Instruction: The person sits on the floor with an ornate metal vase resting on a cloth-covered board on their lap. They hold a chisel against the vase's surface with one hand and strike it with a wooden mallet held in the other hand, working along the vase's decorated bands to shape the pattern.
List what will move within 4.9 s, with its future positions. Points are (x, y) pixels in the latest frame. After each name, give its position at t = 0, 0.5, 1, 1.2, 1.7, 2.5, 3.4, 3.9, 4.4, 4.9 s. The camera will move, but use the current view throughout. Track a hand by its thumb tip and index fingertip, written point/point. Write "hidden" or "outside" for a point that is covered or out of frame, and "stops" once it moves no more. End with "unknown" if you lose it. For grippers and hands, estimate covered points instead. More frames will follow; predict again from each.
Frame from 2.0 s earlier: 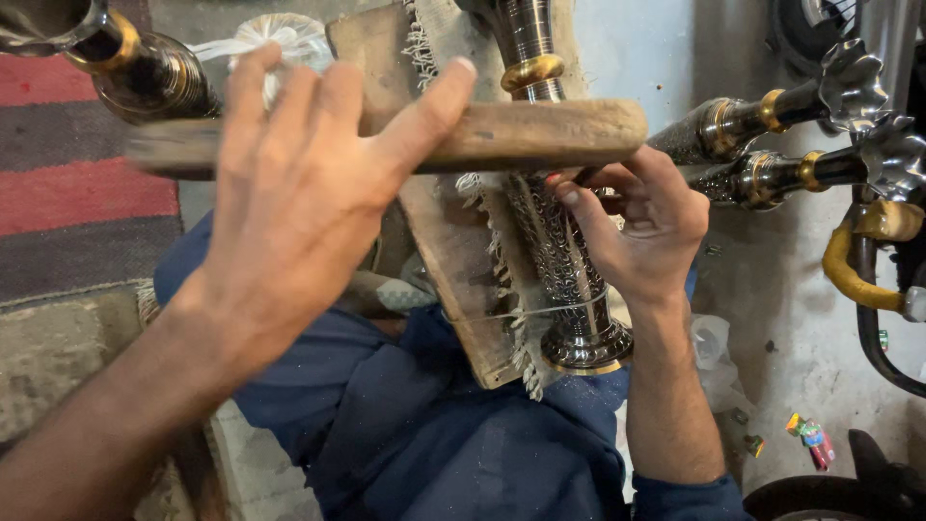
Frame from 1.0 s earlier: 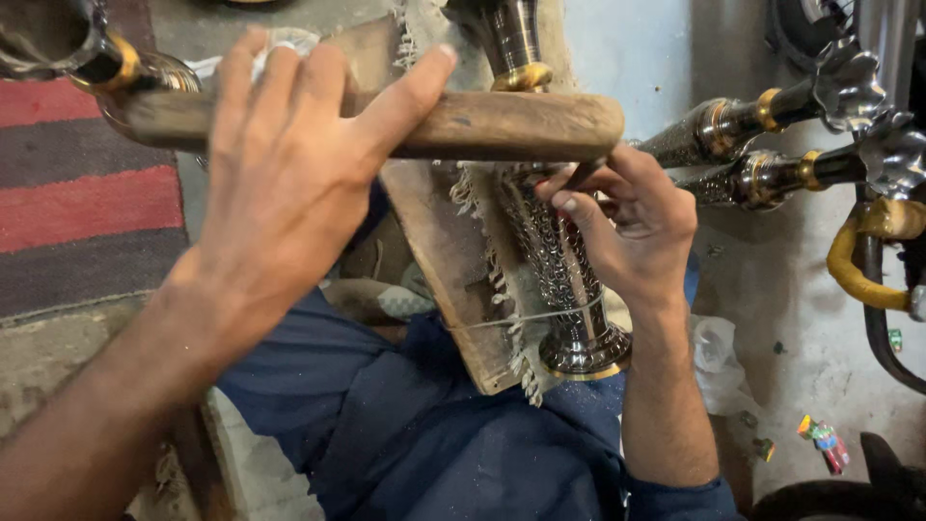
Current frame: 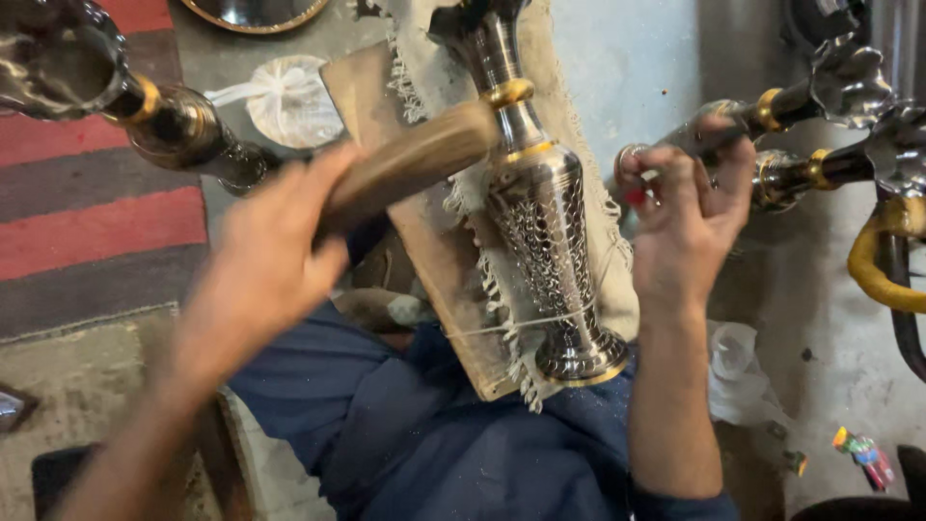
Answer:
wooden mallet stick: (362, 188) (388, 336) (388, 336) (384, 337) (352, 287) (342, 166) (348, 180) (350, 186) (315, 158) (320, 152)
thin dark metal chisel: (692, 155) (678, 274) (622, 227) (602, 173) (515, 150) (492, 150) (485, 163) (488, 174) stops
left hand: (336, 243)/(348, 152) (480, 370)/(494, 320) (526, 364)/(587, 331) (444, 338)/(445, 290) (388, 337)/(369, 303) (362, 250)/(330, 128) (328, 241)/(315, 123) (321, 227)/(333, 113) (327, 211)/(326, 88) (320, 205)/(289, 91)
right hand: (678, 160)/(710, 129) (666, 276)/(700, 253) (616, 228)/(633, 198) (597, 184)/(610, 131) (521, 173)/(500, 125) (502, 179)/(483, 113) (496, 191)/(472, 138) (493, 195)/(469, 160) (499, 189)/(475, 144) (495, 193)/(472, 141)

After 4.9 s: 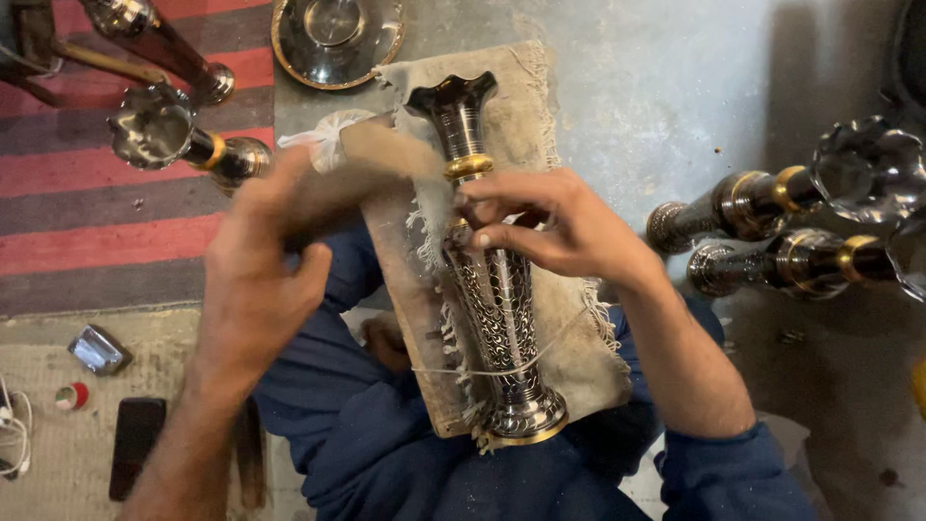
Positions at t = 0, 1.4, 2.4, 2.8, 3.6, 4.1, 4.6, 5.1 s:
wooden mallet stick: (326, 195) (371, 212) (349, 210) (347, 206) (357, 206) (311, 192) (328, 265) (371, 229)
thin dark metal chisel: (472, 221) (497, 215) (493, 225) (490, 225) (493, 223) (470, 219) (490, 232) (495, 226)
left hand: (328, 237)/(301, 149) (347, 255)/(354, 160) (338, 241)/(351, 157) (337, 237)/(345, 155) (331, 239)/(361, 151) (325, 236)/(333, 165) (395, 305)/(362, 255) (363, 286)/(349, 227)
right hand: (486, 242)/(464, 195) (501, 240)/(498, 189) (495, 247)/(483, 196) (497, 247)/(482, 199) (500, 240)/(486, 197) (485, 242)/(469, 192) (498, 258)/(482, 211) (502, 252)/(487, 195)

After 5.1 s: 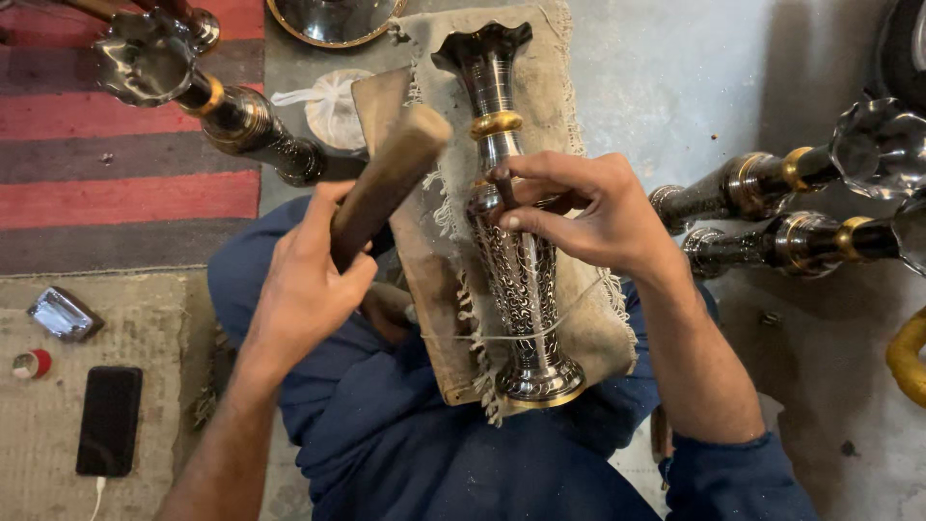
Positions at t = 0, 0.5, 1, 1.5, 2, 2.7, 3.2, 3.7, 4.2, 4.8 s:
wooden mallet stick: (373, 195) (387, 199) (353, 165) (367, 193) (347, 162) (352, 135) (324, 186) (340, 229) (368, 209) (388, 220)
left hand: (364, 253)/(352, 191) (360, 236)/(365, 135) (364, 232)/(363, 140) (354, 230)/(358, 142) (352, 229)/(366, 141) (362, 203)/(337, 104) (352, 240)/(367, 154) (408, 280)/(372, 216) (369, 265)/(344, 212) (368, 252)/(364, 174)
right hand: (512, 222)/(501, 162) (512, 217)/(507, 165) (512, 221)/(500, 174) (510, 225)/(494, 182) (512, 226)/(496, 175) (520, 212)/(517, 160) (508, 219)/(488, 171) (524, 230)/(507, 173) stops

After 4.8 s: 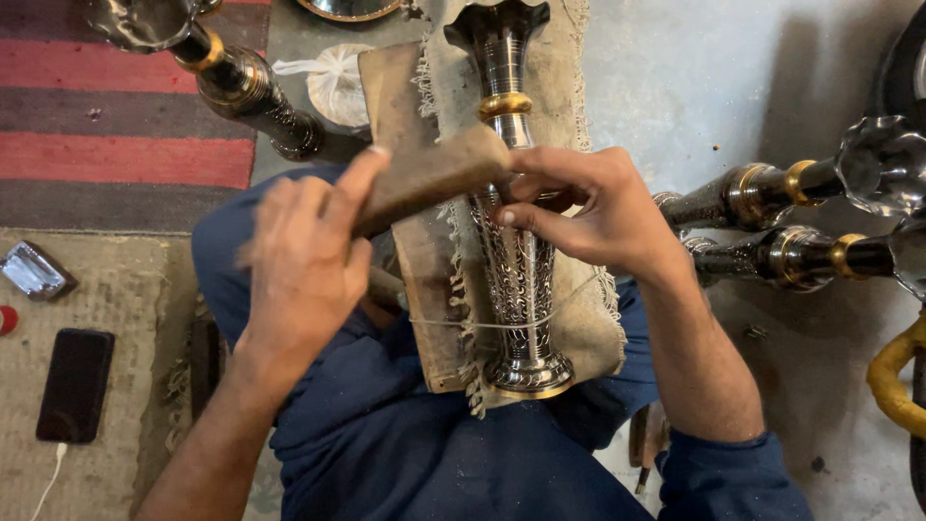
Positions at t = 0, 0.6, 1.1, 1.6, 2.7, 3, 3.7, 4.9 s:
wooden mallet stick: (383, 198) (379, 195) (370, 175) (379, 169) (356, 199) (298, 235) (353, 221) (379, 221)
thin dark metal chisel: (505, 194) (504, 199) (500, 196) (502, 196) (486, 187) (504, 206) (492, 200) (502, 210)
left hand: (360, 230)/(363, 146) (357, 225)/(353, 134) (358, 214)/(346, 121) (347, 216)/(358, 125) (340, 234)/(346, 152) (390, 270)/(348, 206) (368, 269)/(330, 203) (360, 252)/(337, 178)
right hand: (514, 215)/(505, 155) (512, 220)/(505, 159) (512, 223)/(495, 171) (510, 223)/(498, 167) (508, 209)/(486, 163) (522, 231)/(498, 177) (504, 225)/(484, 173) (515, 232)/(486, 190)

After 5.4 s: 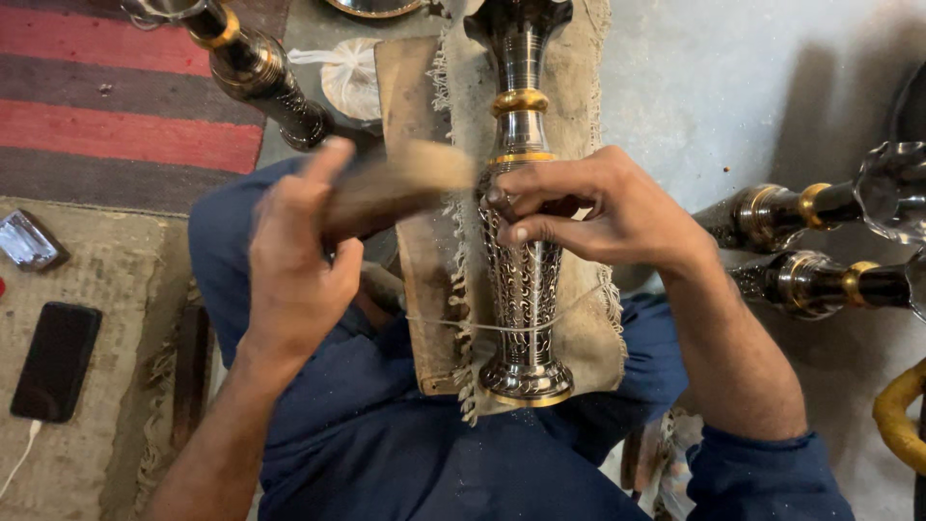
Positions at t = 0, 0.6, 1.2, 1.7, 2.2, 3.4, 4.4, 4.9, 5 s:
wooden mallet stick: (369, 203) (377, 196) (373, 201) (347, 225) (354, 297) (382, 267) (386, 132) (396, 110) (376, 121)
thin dark metal chisel: (503, 211) (514, 196) (487, 212) (639, 136) (667, 135) (577, 235) (597, 217) (582, 229) (582, 229)
left hand: (361, 234)/(338, 149) (360, 237)/(361, 151) (355, 249)/(354, 172) (348, 280)/(331, 210) (490, 356)/(501, 336) (379, 315)/(380, 280) (379, 154)/(446, 71) (401, 163)/(455, 59) (396, 141)/(464, 71)
right hand: (522, 233)/(497, 190) (524, 222)/(505, 166) (508, 237)/(484, 194) (614, 159)/(619, 128) (634, 138)/(648, 141) (565, 249)/(589, 201) (573, 231)/(610, 195) (564, 239)/(597, 205) (567, 239)/(609, 200)

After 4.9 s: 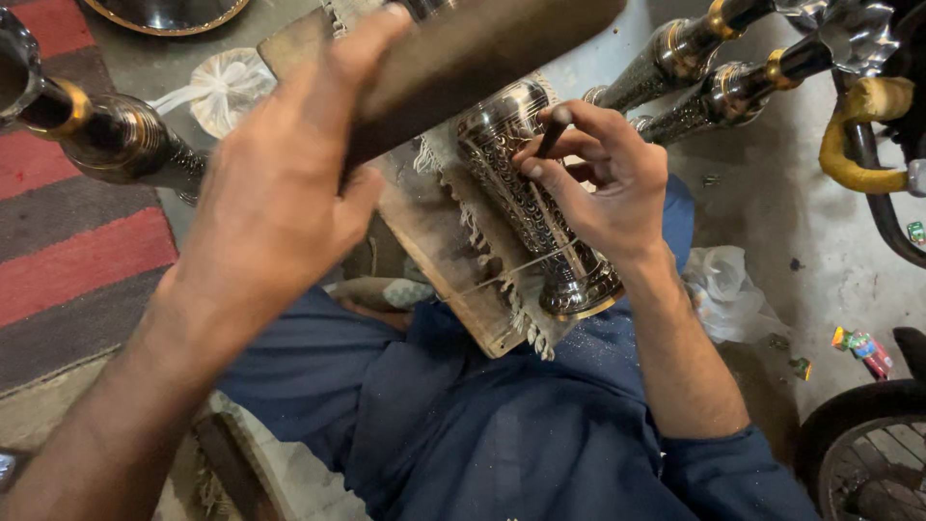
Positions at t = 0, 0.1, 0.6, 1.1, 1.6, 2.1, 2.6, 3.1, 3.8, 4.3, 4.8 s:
wooden mallet stick: (412, 90) (382, 115) (349, 118) (389, 82) (354, 126) (375, 83) (417, 66) (399, 48) (374, 50) (402, 34) (413, 66)
thin dark metal chisel: (548, 140) (549, 141) (548, 141) (546, 136) (544, 140) (545, 135) (542, 133) (534, 138) (529, 132) (542, 144) (582, 117)
left hand: (366, 162)/(394, 20) (346, 143)/(403, 31) (345, 146)/(394, 33) (343, 143)/(369, 33) (316, 160)/(357, 68) (344, 170)/(320, 65) (344, 148)/(360, 18) (330, 146)/(380, 22) (319, 119)/(381, 12) (354, 135)/outside (344, 178)/(336, 52)
right hand: (535, 159)/(554, 111) (538, 158)/(563, 100) (538, 158)/(553, 103) (535, 157)/(545, 106) (530, 163)/(547, 103) (529, 161)/(543, 113) (529, 153)/(541, 110) (524, 164)/(529, 111) (522, 156)/(526, 92) (532, 166)/(544, 112) (554, 138)/(569, 101)

